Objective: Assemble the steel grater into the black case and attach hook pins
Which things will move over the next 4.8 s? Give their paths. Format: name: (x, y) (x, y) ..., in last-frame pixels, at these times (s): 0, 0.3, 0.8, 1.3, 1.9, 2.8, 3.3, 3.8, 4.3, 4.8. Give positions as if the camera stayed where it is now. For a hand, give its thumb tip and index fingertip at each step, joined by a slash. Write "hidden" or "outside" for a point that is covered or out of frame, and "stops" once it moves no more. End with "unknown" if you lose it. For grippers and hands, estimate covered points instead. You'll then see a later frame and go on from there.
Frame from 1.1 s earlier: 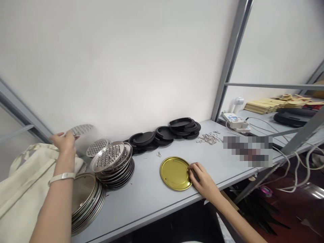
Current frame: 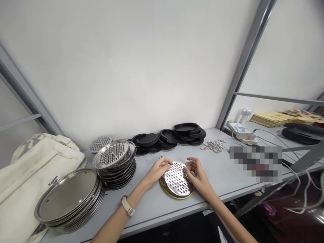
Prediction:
left hand: (170, 167)/(172, 164) (164, 160)/(167, 161) (164, 164)/(164, 167) (165, 164)/(165, 168) (166, 162)/(165, 165) (165, 162)/(165, 166) (165, 163)/(165, 166) stops
right hand: (186, 167)/(187, 160) (189, 166)/(188, 164) (184, 172)/(182, 162) (181, 174)/(179, 165) (182, 173)/(181, 166) (180, 179)/(178, 167) (180, 179)/(176, 169) (181, 176)/(177, 168) (182, 175)/(179, 171) (184, 173)/(180, 169)

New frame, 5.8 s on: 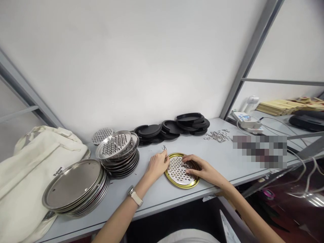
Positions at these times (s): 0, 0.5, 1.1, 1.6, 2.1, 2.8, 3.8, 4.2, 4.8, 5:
perforated steel grater disc: (182, 170) (182, 173) (174, 175) (172, 172) (172, 176) stops
round gold metal tray: (182, 171) (183, 173) (174, 176) (172, 172) (172, 176) stops
left hand: (167, 158)/(167, 158) (167, 159)/(163, 165) (164, 155)/(161, 159) stops
right hand: (188, 169)/(184, 162) (193, 160)/(195, 163) (175, 156)/(171, 158) (174, 159)/(170, 159) (173, 163)/(166, 161) (175, 163)/(166, 160) (172, 168)/(166, 158) stops

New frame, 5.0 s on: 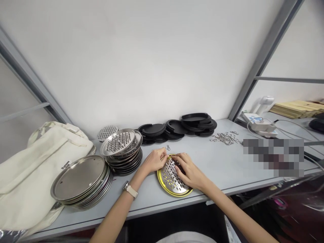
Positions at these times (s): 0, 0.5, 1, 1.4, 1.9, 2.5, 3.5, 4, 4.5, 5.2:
right hand: (176, 167)/(170, 159) (178, 163)/(170, 159) (178, 161)/(174, 162) (177, 161)/(174, 163) (178, 161)/(176, 163) (178, 161)/(176, 163) (178, 161)/(177, 163) (180, 165)/(180, 166) (180, 164)/(180, 166) (180, 162)/(179, 164)

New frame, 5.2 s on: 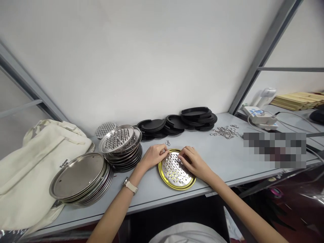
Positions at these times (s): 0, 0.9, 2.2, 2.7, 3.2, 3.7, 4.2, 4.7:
right hand: (180, 157)/(179, 159) (178, 163)/(171, 158) (178, 161)/(172, 156) (178, 161)/(170, 158) (181, 161)/(171, 158) (181, 160)/(172, 152) (181, 159)/(172, 152) (180, 161)/(172, 158)

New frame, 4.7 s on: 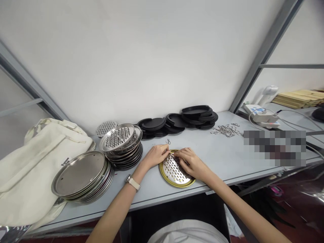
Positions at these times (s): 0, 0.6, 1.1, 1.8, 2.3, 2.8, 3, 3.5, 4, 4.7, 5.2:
right hand: (181, 159)/(173, 157) (178, 160)/(171, 156) (180, 156)/(176, 155) (181, 154)/(176, 155) (181, 154)/(178, 156) (183, 151)/(183, 156) (181, 155)/(178, 157) (179, 163)/(173, 164) (178, 170)/(172, 163) (179, 165)/(174, 162) (189, 148)/(187, 150)

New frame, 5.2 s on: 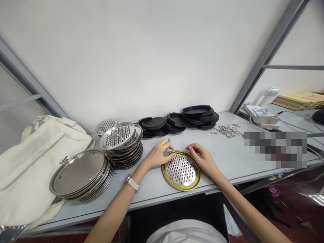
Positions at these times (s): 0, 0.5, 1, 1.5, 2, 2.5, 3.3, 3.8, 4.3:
left hand: (174, 155)/(174, 151) (175, 156)/(175, 154) (173, 152)/(176, 155) (172, 150)/(176, 151) (176, 151)/(174, 154) stops
right hand: (190, 148)/(187, 150) (187, 152)/(184, 153) (187, 151)/(185, 152) (188, 150)/(185, 152) (189, 152)/(184, 151) (181, 164)/(174, 156) (180, 171)/(174, 157) (181, 172)/(175, 158) (181, 170)/(174, 154)

